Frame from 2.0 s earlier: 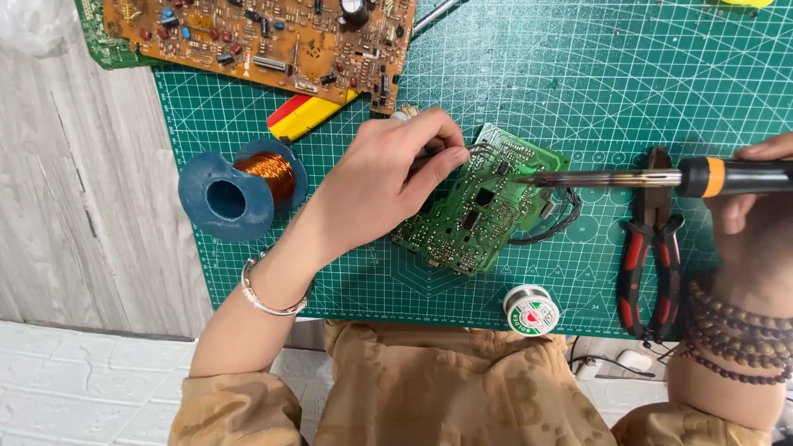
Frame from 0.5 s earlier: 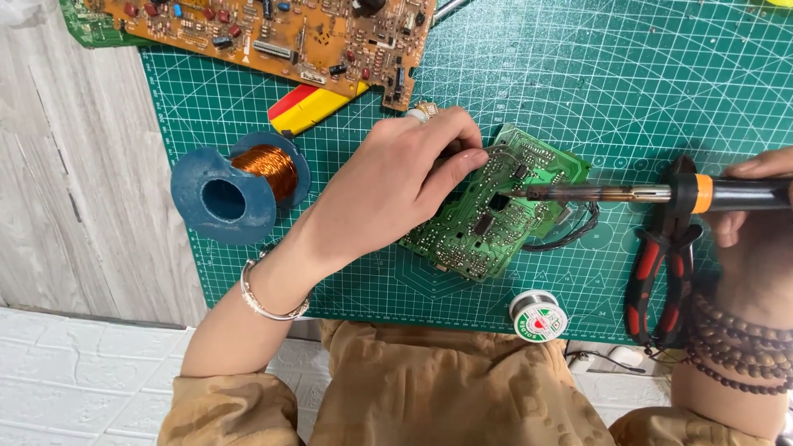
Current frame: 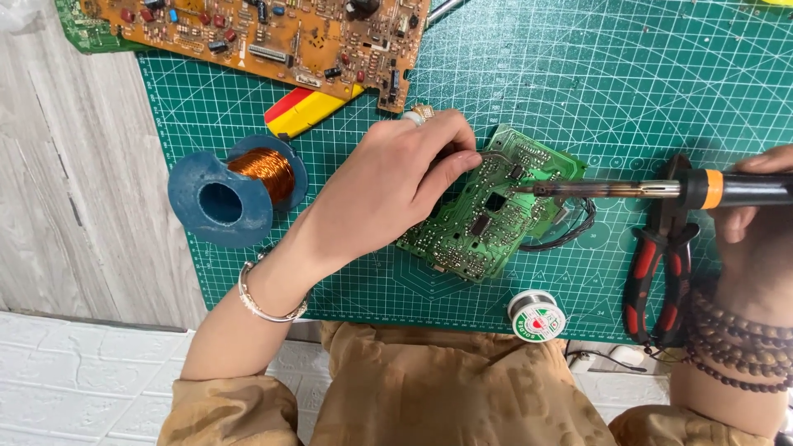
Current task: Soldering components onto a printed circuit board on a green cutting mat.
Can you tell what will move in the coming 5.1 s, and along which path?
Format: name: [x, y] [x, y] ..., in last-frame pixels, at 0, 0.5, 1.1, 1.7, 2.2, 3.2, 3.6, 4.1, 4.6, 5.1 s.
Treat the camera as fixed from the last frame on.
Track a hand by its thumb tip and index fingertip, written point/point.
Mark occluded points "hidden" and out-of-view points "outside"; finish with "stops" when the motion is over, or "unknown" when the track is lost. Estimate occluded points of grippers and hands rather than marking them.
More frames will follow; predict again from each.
black and orange soldering iron: [711, 188] [727, 197] [719, 198] [711, 197] [717, 196] [712, 196] [711, 194] [712, 196] [708, 195] [737, 166]
right hand: outside/[755, 166] [736, 214]/[779, 172] [767, 201]/[768, 174] outside/[759, 176] outside/[767, 175] outside/[762, 175] [791, 179]/[766, 172] [772, 179]/[761, 172] [723, 195]/[757, 170] outside

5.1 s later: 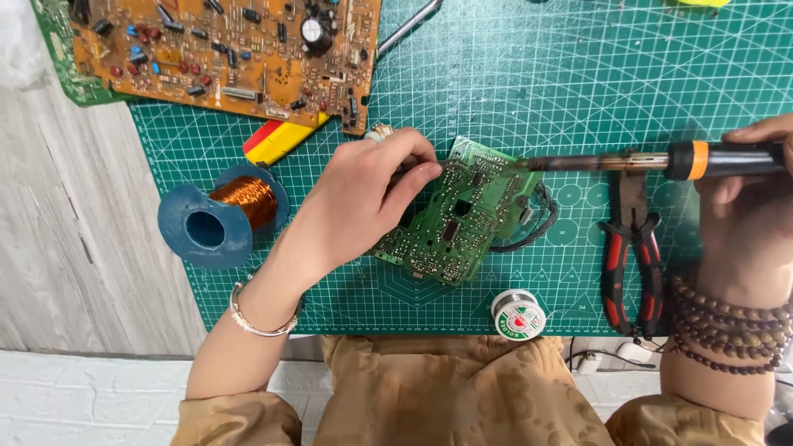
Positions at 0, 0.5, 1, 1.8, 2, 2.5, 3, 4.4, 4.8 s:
black and orange soldering iron: [696, 160] [764, 131] [780, 106] [722, 26] [715, 26] [696, 30] [704, 40] [691, 39] [712, 35]
black curved-tip tweezers: [405, 167] [404, 164] [399, 158] [404, 153] stops
left hand: [436, 170]/[429, 170] [439, 165]/[434, 159] [437, 158]/[432, 156] [434, 155]/[429, 159] [434, 154]/[429, 158] [435, 150]/[430, 154] stops
right hand: outside/[749, 140] outside outside [751, 83]/outside [749, 77]/[790, 18] [712, 83]/[760, 30] [715, 93]/[764, 46] [688, 98]/[735, 54] [713, 89]/[762, 50]

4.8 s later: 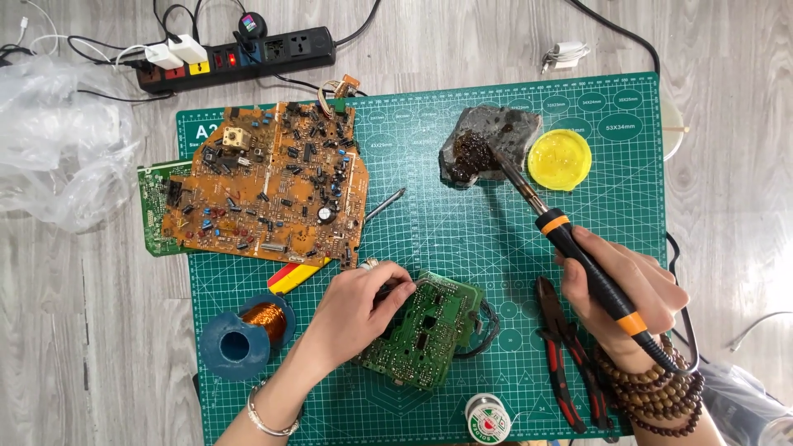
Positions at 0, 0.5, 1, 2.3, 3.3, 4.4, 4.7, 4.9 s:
black and orange soldering iron: [555, 224] [558, 224] [556, 226] [631, 221] [570, 263] [556, 270] stops
right hand: [564, 252]/[581, 233] [569, 251]/[586, 232] [563, 254]/[582, 234] [702, 219]/[659, 220] [615, 231]/[592, 246] [601, 237]/[585, 246] stops

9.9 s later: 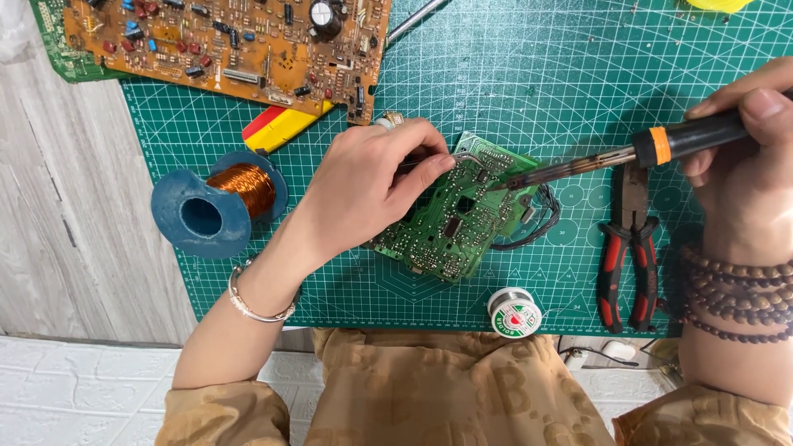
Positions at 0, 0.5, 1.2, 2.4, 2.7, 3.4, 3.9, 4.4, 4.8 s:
black and orange soldering iron: [659, 145] [661, 145] [660, 144] [657, 145] [655, 146] [678, 134] [650, 144] stops
black curved-tip tweezers: [414, 161] [414, 161] [413, 161] [412, 161] [411, 162] [416, 179] stops
left hand: [451, 162]/[438, 160] [450, 163]/[437, 161] [449, 160]/[438, 160] [447, 161]/[436, 160] [446, 161]/[436, 161] [454, 182]/[444, 177] stops
right hand: [763, 92]/[716, 113] [767, 89]/[718, 113] [766, 86]/[717, 111] [761, 90]/[717, 109] [760, 88]/[711, 109] outside/[740, 103] [756, 90]/[719, 100] [755, 85]/[708, 105] [754, 86]/[710, 107]

